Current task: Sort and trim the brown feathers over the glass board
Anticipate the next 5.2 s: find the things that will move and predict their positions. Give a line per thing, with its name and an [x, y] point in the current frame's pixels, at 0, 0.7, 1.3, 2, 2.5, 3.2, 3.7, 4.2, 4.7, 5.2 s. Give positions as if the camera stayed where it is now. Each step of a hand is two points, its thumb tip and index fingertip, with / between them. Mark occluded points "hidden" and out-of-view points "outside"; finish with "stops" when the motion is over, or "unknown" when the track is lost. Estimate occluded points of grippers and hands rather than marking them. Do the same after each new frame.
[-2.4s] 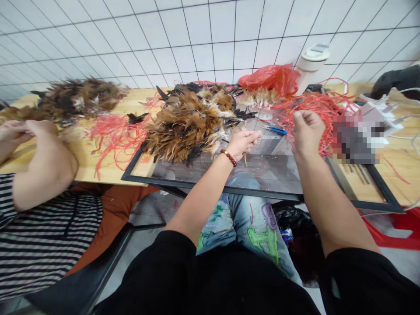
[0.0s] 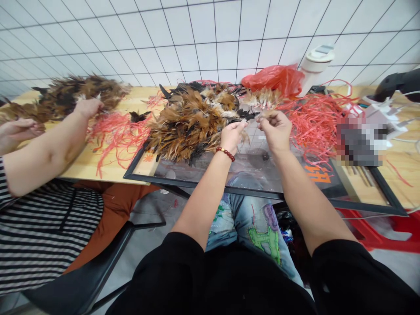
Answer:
small bunch of brown feathers: [243, 131] [241, 133] [246, 133] [248, 133] [242, 133] [225, 126] [240, 134] [242, 133] [240, 134] [237, 132]
left hand: [246, 122]/[246, 125] [250, 117]/[247, 124] [255, 120]/[252, 126] [255, 121]/[253, 126] [245, 115]/[245, 119] [225, 115]/[228, 117] [246, 123]/[244, 125] [247, 124]/[248, 128] [246, 123]/[244, 127] [242, 121]/[243, 123]
right hand: [262, 117]/[262, 118] [245, 133]/[241, 130] [255, 119]/[252, 122] [255, 118]/[256, 125] [256, 120]/[257, 122] [245, 135]/[244, 131] [253, 128]/[255, 124] [251, 128]/[254, 123] [252, 137]/[249, 136] [254, 126]/[257, 129]

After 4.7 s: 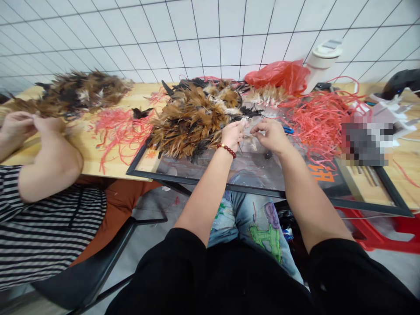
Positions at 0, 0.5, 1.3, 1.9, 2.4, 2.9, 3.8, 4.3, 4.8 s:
left hand: [248, 120]/[247, 124] [245, 118]/[246, 120] [257, 124]/[256, 127] [250, 122]/[249, 124] [247, 115]/[246, 119] [248, 121]/[247, 123] [241, 111]/[243, 114] [250, 120]/[250, 122] [256, 122]/[256, 127]
right hand: [255, 134]/[251, 133] [257, 123]/[260, 126] [266, 111]/[271, 116] [259, 116]/[260, 118] [249, 129]/[246, 129] [247, 129]/[245, 130] [248, 120]/[252, 126] [250, 125]/[255, 128] [259, 114]/[260, 117]

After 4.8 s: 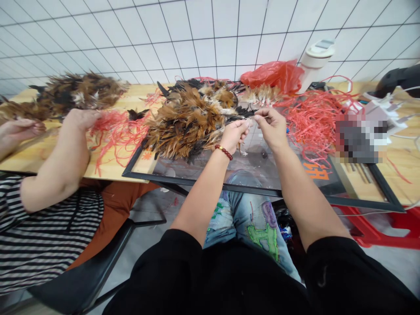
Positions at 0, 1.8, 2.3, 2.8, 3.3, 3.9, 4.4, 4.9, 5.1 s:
small bunch of brown feathers: [244, 132] [227, 128] [240, 131] [246, 127] [245, 128] [245, 128] [256, 134] [246, 132] [246, 136]
thin red plastic string: hidden [277, 127] [256, 126] [251, 124] [255, 125] [252, 127] [259, 129] [254, 122] [254, 120]
left hand: [251, 122]/[251, 127] [222, 108]/[231, 110] [243, 111]/[245, 119] [248, 121]/[249, 128] unknown
right hand: [254, 114]/[255, 117] [274, 129]/[277, 130] [256, 129]/[255, 130] [251, 127]/[250, 125] [256, 128]/[254, 131] [258, 129]/[252, 130] [257, 128]/[256, 131] [254, 123]/[252, 123] [251, 118]/[251, 121]

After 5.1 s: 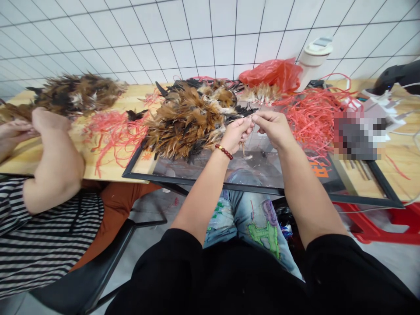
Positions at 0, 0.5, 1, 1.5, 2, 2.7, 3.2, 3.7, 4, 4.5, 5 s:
small bunch of brown feathers: [245, 135] [244, 140] [245, 127] [256, 133] [245, 127] [244, 130] [245, 131] [243, 133] [243, 134] [246, 135] [248, 137]
thin red plastic string: [253, 119] [257, 118] [251, 121] [262, 127] [250, 125] [252, 124] [250, 122] [252, 119] [250, 120] [253, 120] [256, 122]
left hand: [254, 116]/[251, 127] [257, 121]/[252, 129] [250, 119]/[249, 126] [261, 131]/[260, 138] [247, 122]/[249, 127] [250, 117]/[249, 126] [252, 124]/[250, 122] [252, 119]/[249, 122] [252, 117]/[246, 120] [260, 122]/[253, 128] [263, 128]/[255, 133]
right hand: [250, 117]/[250, 119] [254, 117]/[258, 118] [249, 126]/[254, 130] [253, 124]/[259, 128] [247, 130]/[254, 132] [250, 127]/[253, 128] [248, 124]/[253, 127] [247, 122]/[250, 119] [246, 123]/[253, 126] [251, 119]/[258, 121] [252, 122]/[259, 122]

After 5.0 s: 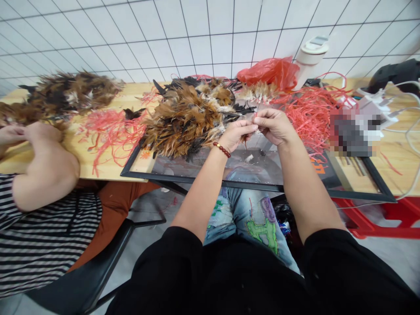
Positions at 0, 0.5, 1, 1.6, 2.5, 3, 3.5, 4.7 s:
small bunch of brown feathers: [247, 135] [248, 129] [243, 132] [242, 125] [245, 122] [245, 120] [243, 120] [243, 131]
thin red plastic string: [254, 120] [254, 119] [250, 120] [245, 122] [249, 116] stops
left hand: [262, 126]/[253, 131] [256, 123]/[254, 127] [253, 118]/[249, 121] [246, 113]/[246, 115] [248, 114]/[246, 114] [247, 109]/[243, 115] [246, 112]/[243, 115] [253, 118]/[247, 122]
right hand: [251, 120]/[257, 119] [251, 117]/[259, 114] [246, 124]/[254, 114] [242, 124]/[247, 124] [249, 107]/[251, 115] [256, 102]/[260, 114] [250, 106]/[254, 112] [248, 112]/[251, 116]

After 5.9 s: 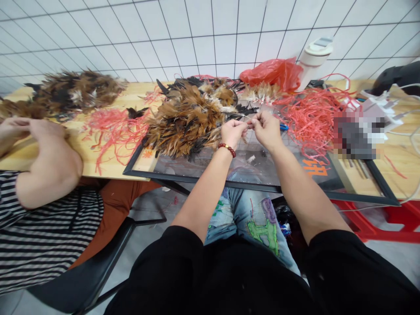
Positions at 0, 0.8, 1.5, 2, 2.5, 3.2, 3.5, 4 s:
small bunch of brown feathers: [245, 132] [245, 127] [246, 123] [243, 121] [244, 123] stops
left hand: [248, 126]/[245, 125] [251, 118]/[246, 118] [251, 122]/[244, 119] [245, 121]/[240, 117] [247, 123]/[244, 120] [247, 125]/[244, 120] [246, 124]/[243, 119] [246, 125]/[246, 117]
right hand: [247, 118]/[252, 122] [255, 113]/[256, 119] [255, 114]/[255, 117] [248, 121]/[247, 123] stops

